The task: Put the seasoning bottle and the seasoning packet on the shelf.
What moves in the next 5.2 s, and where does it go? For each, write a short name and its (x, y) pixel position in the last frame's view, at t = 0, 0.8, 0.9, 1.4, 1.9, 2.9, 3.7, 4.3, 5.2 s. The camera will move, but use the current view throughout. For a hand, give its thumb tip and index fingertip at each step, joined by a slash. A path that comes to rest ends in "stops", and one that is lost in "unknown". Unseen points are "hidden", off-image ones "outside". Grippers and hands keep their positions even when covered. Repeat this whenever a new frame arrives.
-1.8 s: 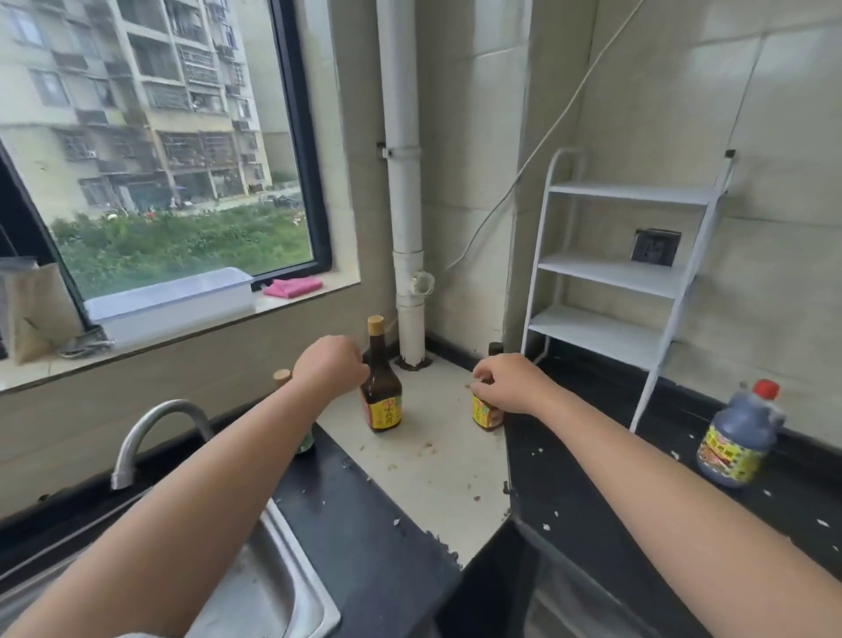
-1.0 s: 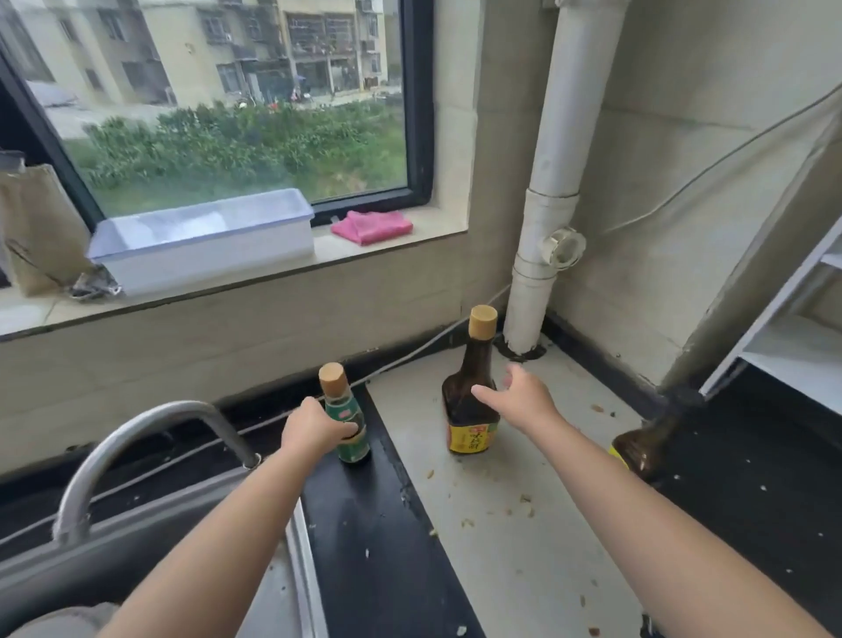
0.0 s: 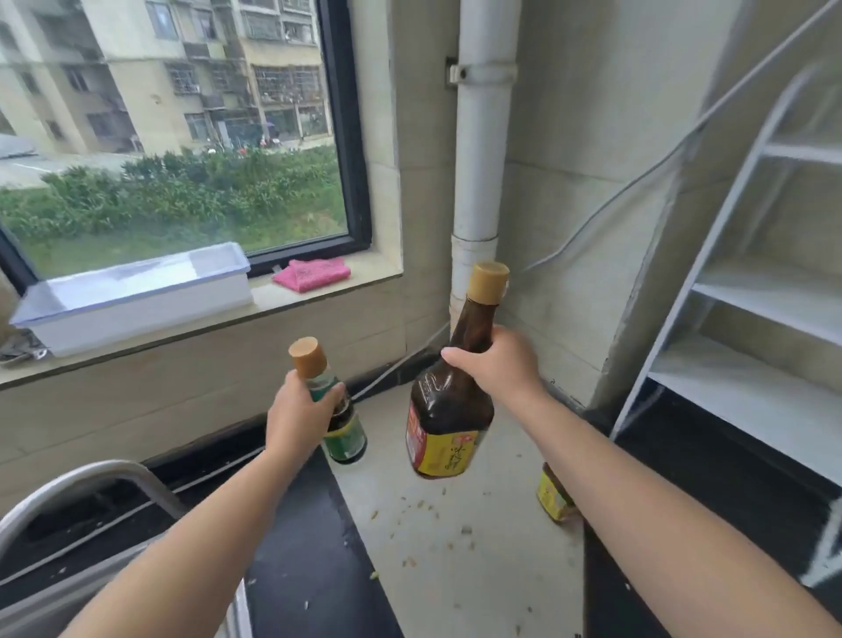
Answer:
small green-label sauce bottle: (333, 410) outside outside outside outside outside outside outside outside
tall brown soy sauce bottle with gold cap: (454, 395) outside outside outside outside outside outside outside outside
left hand: (341, 379)/(317, 374) outside outside outside outside outside outside outside (652, 436)/(617, 399)

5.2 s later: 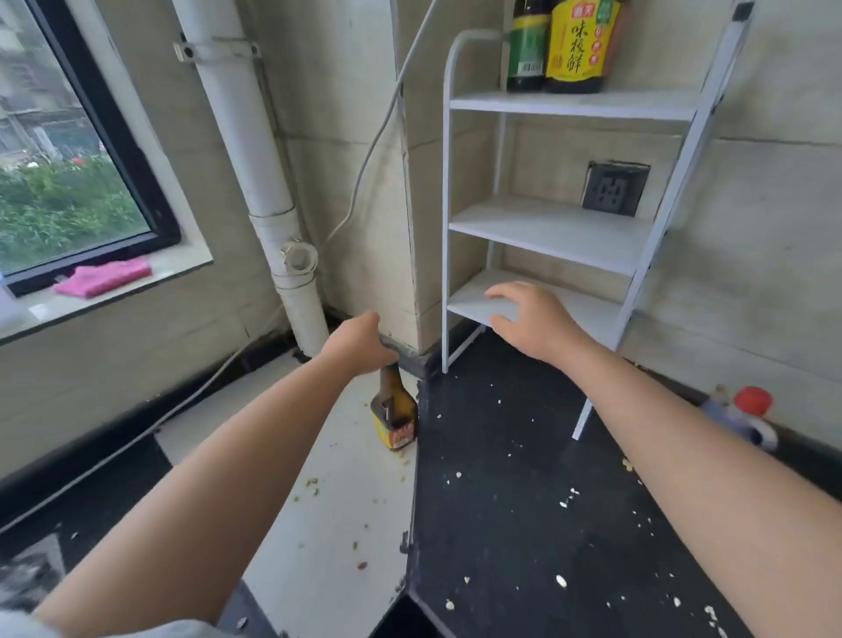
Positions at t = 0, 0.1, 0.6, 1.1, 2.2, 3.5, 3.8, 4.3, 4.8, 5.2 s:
brown soy sauce bottle with black cap: (393, 408) (393, 408) (396, 408) (495, 407) (536, 158) (523, 7) (521, 5) (516, 10) (510, 17) (507, 3)
dark soy sauce jug with red cap: (737, 418) (737, 418) (737, 418) (709, 451) (801, 264) outside outside (588, 3) (575, 2) (572, 1)
left hand: (395, 352)/(376, 331) (396, 377)/(370, 355) (404, 382)/(393, 376) (501, 374)/(491, 376) (558, 29)/(530, 62) (546, 6)/(513, 1) (540, 26)/outside (531, 26)/outside (508, 57)/(489, 5) (522, 7)/(526, 2)
right hand: (492, 311)/(483, 289) (489, 343)/(480, 323) (537, 413)/(539, 398) (728, 442)/(752, 439) outside outside outside outside outside outside

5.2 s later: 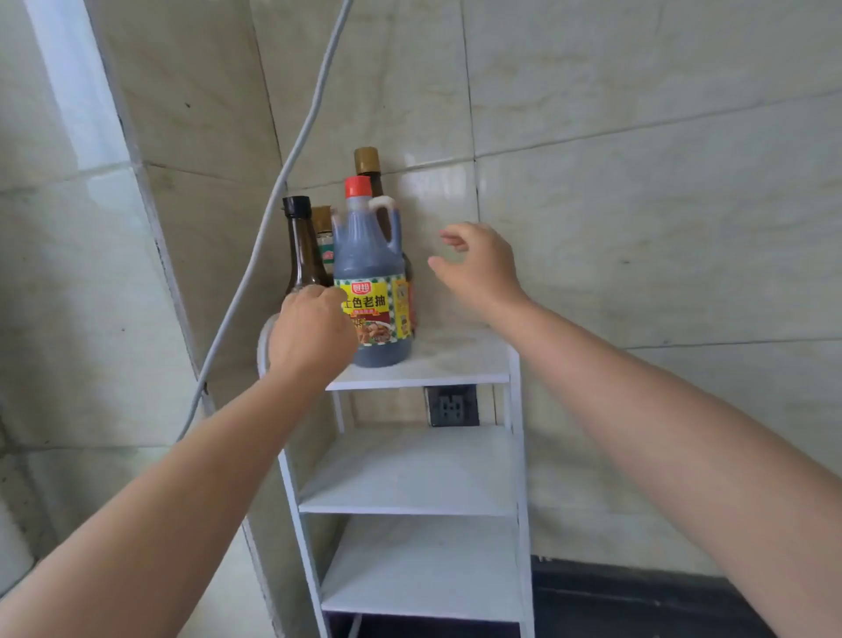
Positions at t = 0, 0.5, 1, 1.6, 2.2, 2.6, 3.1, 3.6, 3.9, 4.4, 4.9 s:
clear bottle of amber liquid: hidden outside outside outside outside hidden hidden hidden (619, 246) (506, 211) (477, 241)
glass seasoning jar with black lid: hidden hidden hidden hidden hidden outside outside (750, 310) (537, 209) (477, 277) (470, 297)
left hand: (332, 312)/(333, 302) outside/(790, 457) unknown
right hand: (434, 255)/(441, 228) outside unknown

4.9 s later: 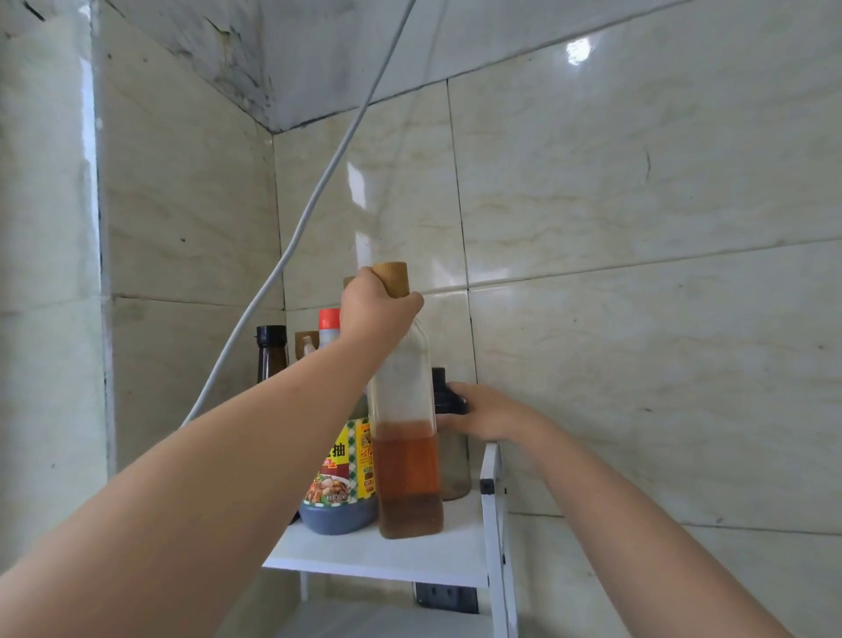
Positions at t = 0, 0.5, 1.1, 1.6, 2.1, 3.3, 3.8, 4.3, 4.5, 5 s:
left hand: (414, 291)/(392, 285) (424, 288)/(389, 284) (381, 297)/(381, 260) (466, 482)/(460, 449) unknown
right hand: (425, 418)/(435, 402) (457, 407)/(449, 375) (482, 407)/(469, 374) (701, 475)/(646, 384) unknown

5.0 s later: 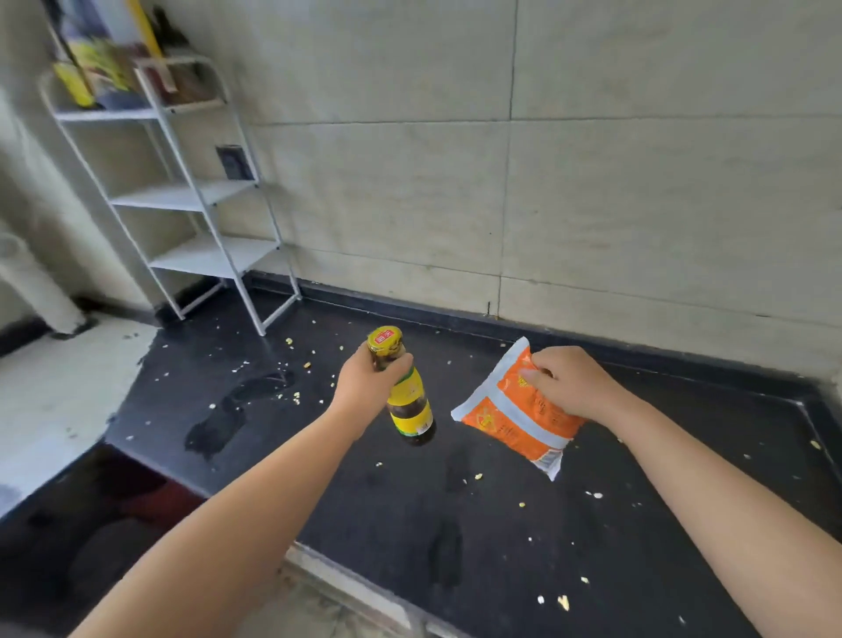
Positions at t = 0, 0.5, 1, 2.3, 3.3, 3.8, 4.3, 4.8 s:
yellow-label oyster sauce bottle: (404, 389) outside outside (12, 205) (12, 232) (27, 217) outside (57, 33)
orange seasoning packet: (520, 410) (124, 373) (80, 279) (127, 204) (148, 179) stops
left hand: (406, 354)/(401, 349) outside outside outside (7, 203)/outside (22, 187)/(24, 183) outside outside
right hand: (518, 364)/(551, 382) (151, 296)/(147, 331) (73, 214)/(84, 226) (132, 172)/(132, 177) (156, 159)/(154, 161) (139, 164)/(154, 175) (131, 64)/(130, 53) (155, 61)/(150, 49)

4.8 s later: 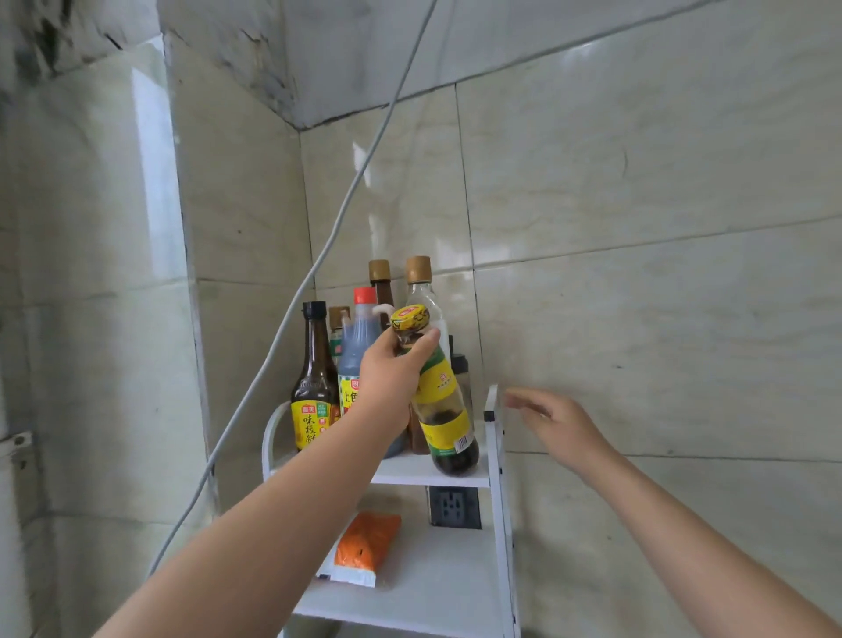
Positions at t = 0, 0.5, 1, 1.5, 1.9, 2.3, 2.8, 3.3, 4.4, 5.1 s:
glass seasoning jar with black lid: (463, 385) (461, 390) (467, 389) (471, 367) (480, 347) (518, 323) (506, 421) outside outside outside
yellow-label oyster sauce bottle: (437, 392) (428, 393) (415, 392) (424, 388) (427, 386) (429, 387) (421, 384) stops
left hand: (436, 329)/(433, 328) (420, 334)/(425, 334) (415, 331)/(414, 331) (432, 329)/(426, 329) (437, 324)/(418, 334) (439, 325)/(417, 346) (381, 392)/(370, 410) outside outside outside
right hand: (518, 409)/(497, 392) (440, 368)/(435, 339) (442, 363)/(454, 341) (455, 338)/(479, 321) (469, 315)/(493, 301) (508, 277)/(531, 256) (489, 358)/(503, 339) outside/(331, 627) outside/(364, 605) outside

